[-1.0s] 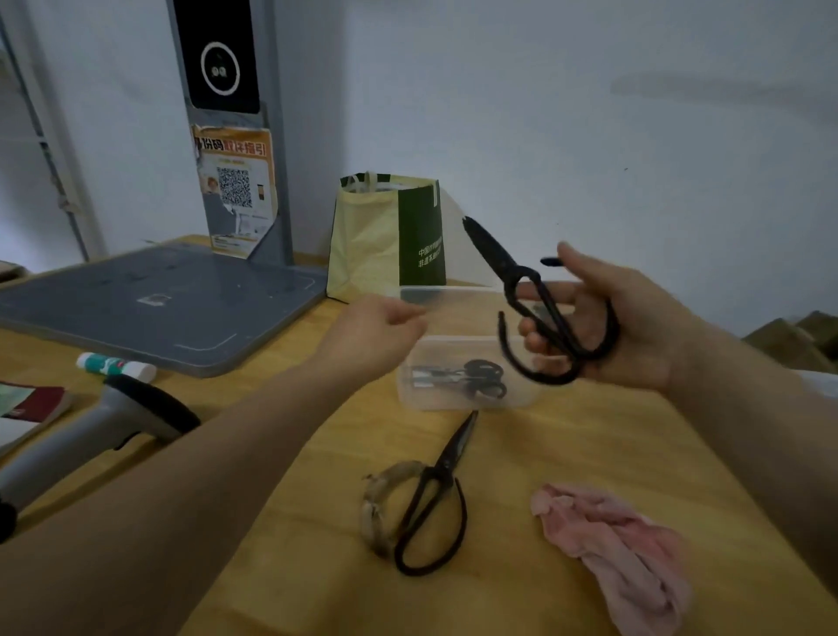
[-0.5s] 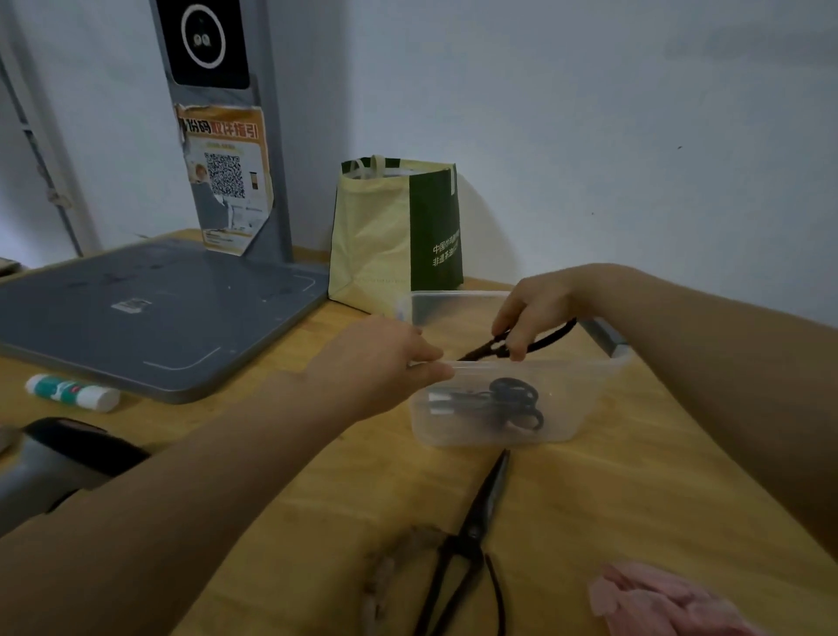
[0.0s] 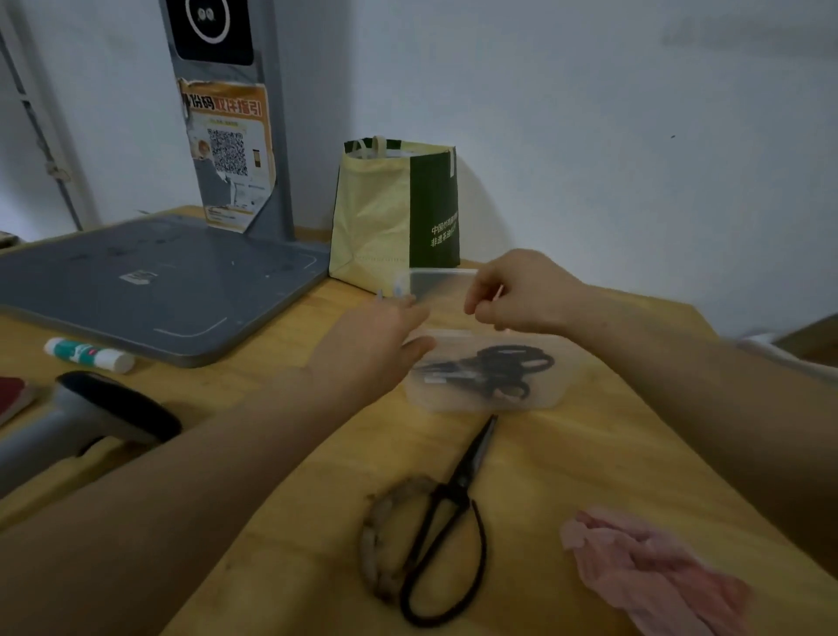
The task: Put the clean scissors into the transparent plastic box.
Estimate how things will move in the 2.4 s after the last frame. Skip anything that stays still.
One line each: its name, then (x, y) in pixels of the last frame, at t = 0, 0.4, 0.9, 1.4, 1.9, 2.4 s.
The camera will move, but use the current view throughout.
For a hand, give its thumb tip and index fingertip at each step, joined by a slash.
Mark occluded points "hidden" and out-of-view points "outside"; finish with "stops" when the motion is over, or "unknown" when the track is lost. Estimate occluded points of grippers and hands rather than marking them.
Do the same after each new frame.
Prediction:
black scissors with a cloth-wrapped handle: (439, 522) (434, 513) (571, 462) (516, 303) (492, 355) (555, 329)
transparent plastic box: (488, 342) (488, 342) (488, 342) (488, 342) (495, 341) (558, 313)
left hand: (432, 333)/(430, 309) (388, 441)/(395, 417) (402, 363)/(415, 373) (456, 339)/(453, 325) (445, 326)/(437, 317) (509, 289)/(497, 283)
right hand: (472, 308)/(464, 310) (379, 568)/(430, 492) (561, 524)/(543, 461) (531, 305)/(489, 286) (503, 327)/(489, 313) (600, 311)/(570, 283)

